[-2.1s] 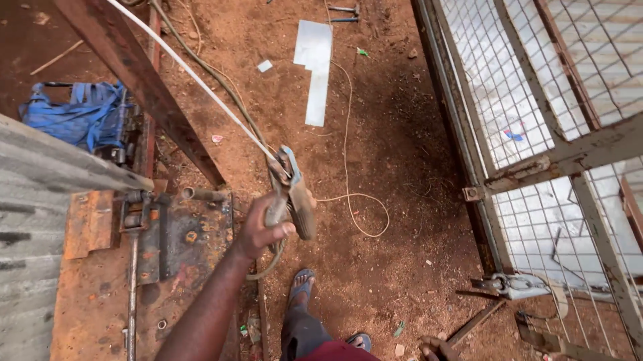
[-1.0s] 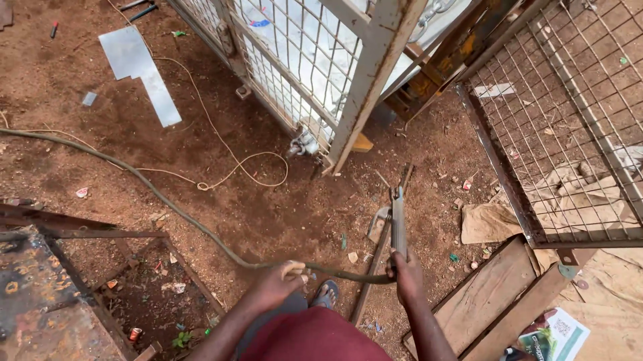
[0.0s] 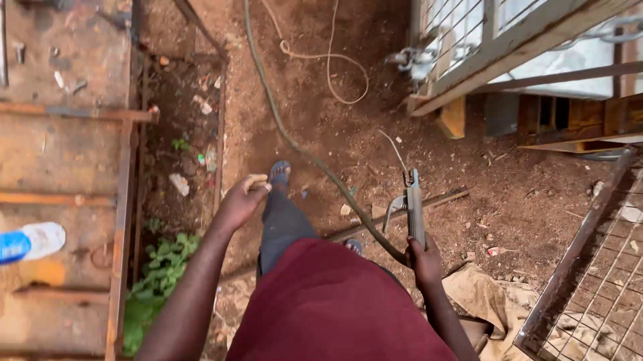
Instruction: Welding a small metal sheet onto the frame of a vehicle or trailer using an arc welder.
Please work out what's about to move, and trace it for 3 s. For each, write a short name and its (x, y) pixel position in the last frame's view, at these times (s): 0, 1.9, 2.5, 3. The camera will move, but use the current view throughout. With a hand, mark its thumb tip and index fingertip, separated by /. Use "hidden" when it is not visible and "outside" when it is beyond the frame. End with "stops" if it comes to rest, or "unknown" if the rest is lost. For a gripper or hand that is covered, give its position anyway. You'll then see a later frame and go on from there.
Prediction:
welding electrode holder with rod: (414, 211) hidden hidden (444, 230)
thick welding cable: (306, 155) hidden (414, 139) (363, 143)
long rusty metal bar: (347, 233) (313, 216) (323, 220) (327, 206)
left hand: (268, 188)/(265, 178) (246, 226)/(248, 216) (238, 225)/(235, 220) (237, 225)/(235, 221)

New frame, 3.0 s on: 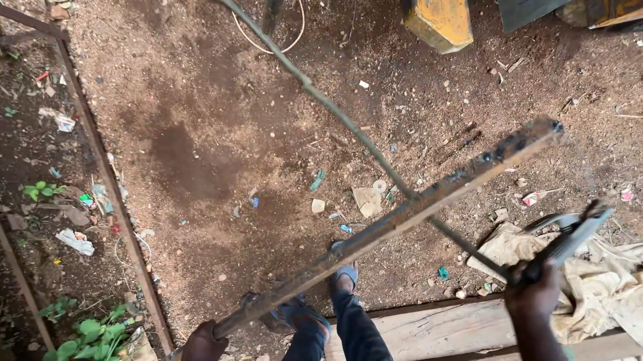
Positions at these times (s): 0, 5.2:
long rusty metal bar: (347, 251) (285, 218)
left hand: (223, 339)/(218, 333) (263, 232)/(257, 228)

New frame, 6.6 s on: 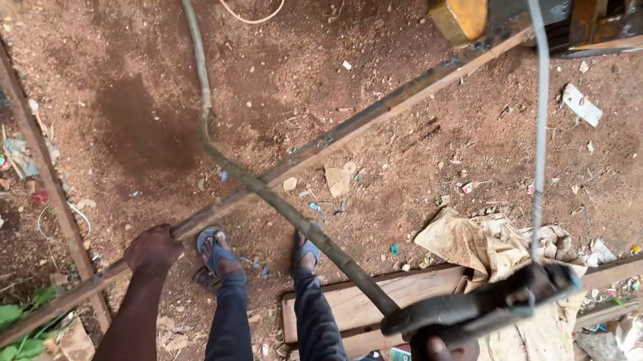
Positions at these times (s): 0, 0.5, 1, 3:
welding electrode holder with rod: (492, 306) (485, 262) (477, 263) outside
thick welding cable: (266, 194) (264, 210) (255, 224) (262, 348)
long rusty metal bar: (256, 186) (250, 186) (234, 195) (361, 279)
left hand: (179, 241)/(169, 238) (179, 251)/(163, 239) (194, 246)/(177, 227) outside
right hand: (430, 339)/(408, 321) (463, 311)/(443, 287) (455, 299)/(426, 274) outside

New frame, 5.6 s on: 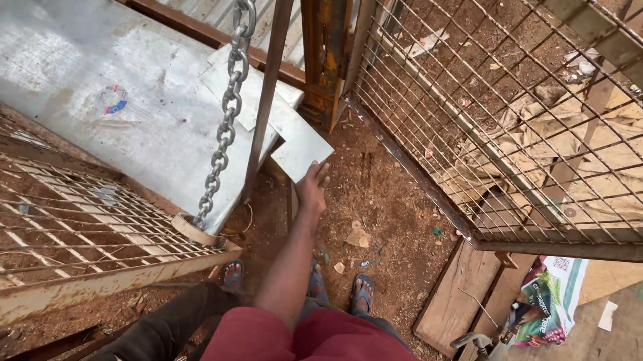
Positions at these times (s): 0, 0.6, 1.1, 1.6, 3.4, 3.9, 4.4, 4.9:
welding electrode holder with rod: hidden hidden outside (500, 350) hidden hidden outside outside
thick welding cable: hidden hidden (155, 291) (178, 337) hidden hidden (355, 352) (370, 360)
notched galvanized metal sheet: (271, 118) (274, 116) (335, 153) (394, 206) (419, 188) stops
left hand: (312, 165)/(314, 162) (286, 157)/(290, 153) (331, 201)/(339, 190) (391, 251)/(393, 242) (428, 243)/(423, 250) (431, 241)/(428, 238) (434, 244)/(433, 239) (431, 240)/(429, 237)

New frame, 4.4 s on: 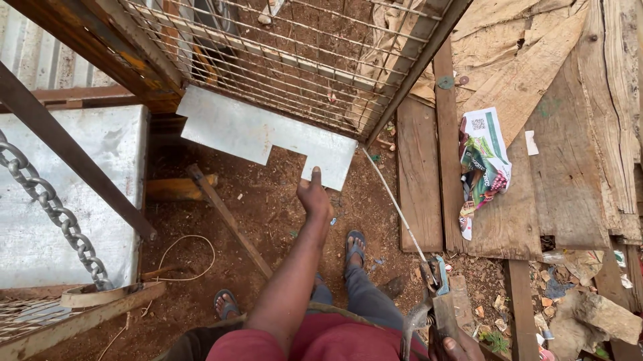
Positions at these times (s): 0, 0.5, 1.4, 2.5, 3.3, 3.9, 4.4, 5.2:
welding electrode holder with rod: (442, 306) (423, 295) (424, 296) (425, 301) (426, 300) (421, 295) (418, 295) (424, 294)
right hand: (448, 336)/(438, 320) (427, 321)/(415, 320) (429, 315)/(414, 316) (429, 325)/(418, 320) (430, 323)/(417, 319) (426, 317)/(413, 316) (424, 321)/(414, 322) (428, 320)/(415, 315)

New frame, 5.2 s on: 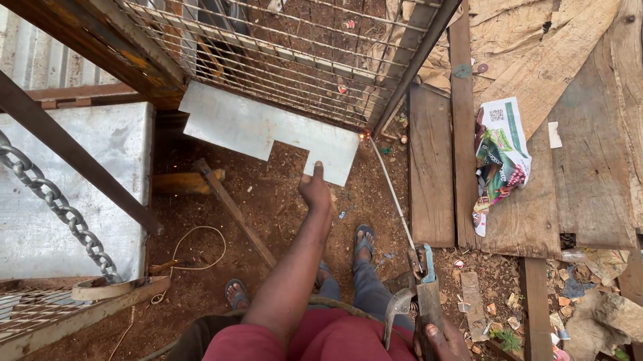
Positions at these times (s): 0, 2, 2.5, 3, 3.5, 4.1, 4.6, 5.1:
welding electrode holder with rod: (428, 296) hidden hidden (351, 175) (283, 172) (281, 156) (264, 146) (261, 146)
thick welding cable: (327, 302) hidden hidden (252, 225) (220, 188) (216, 203) (216, 211) (214, 209)
notched galvanized metal sheet: (271, 128) (247, 126) (248, 124) (241, 122) (261, 127) (250, 125) stops
left hand: (317, 165)/(319, 162) (167, 82)/(168, 83) (178, 87)/(180, 89) (169, 84)/(173, 86) (187, 118)/(194, 127) (188, 116)/(195, 123) stops

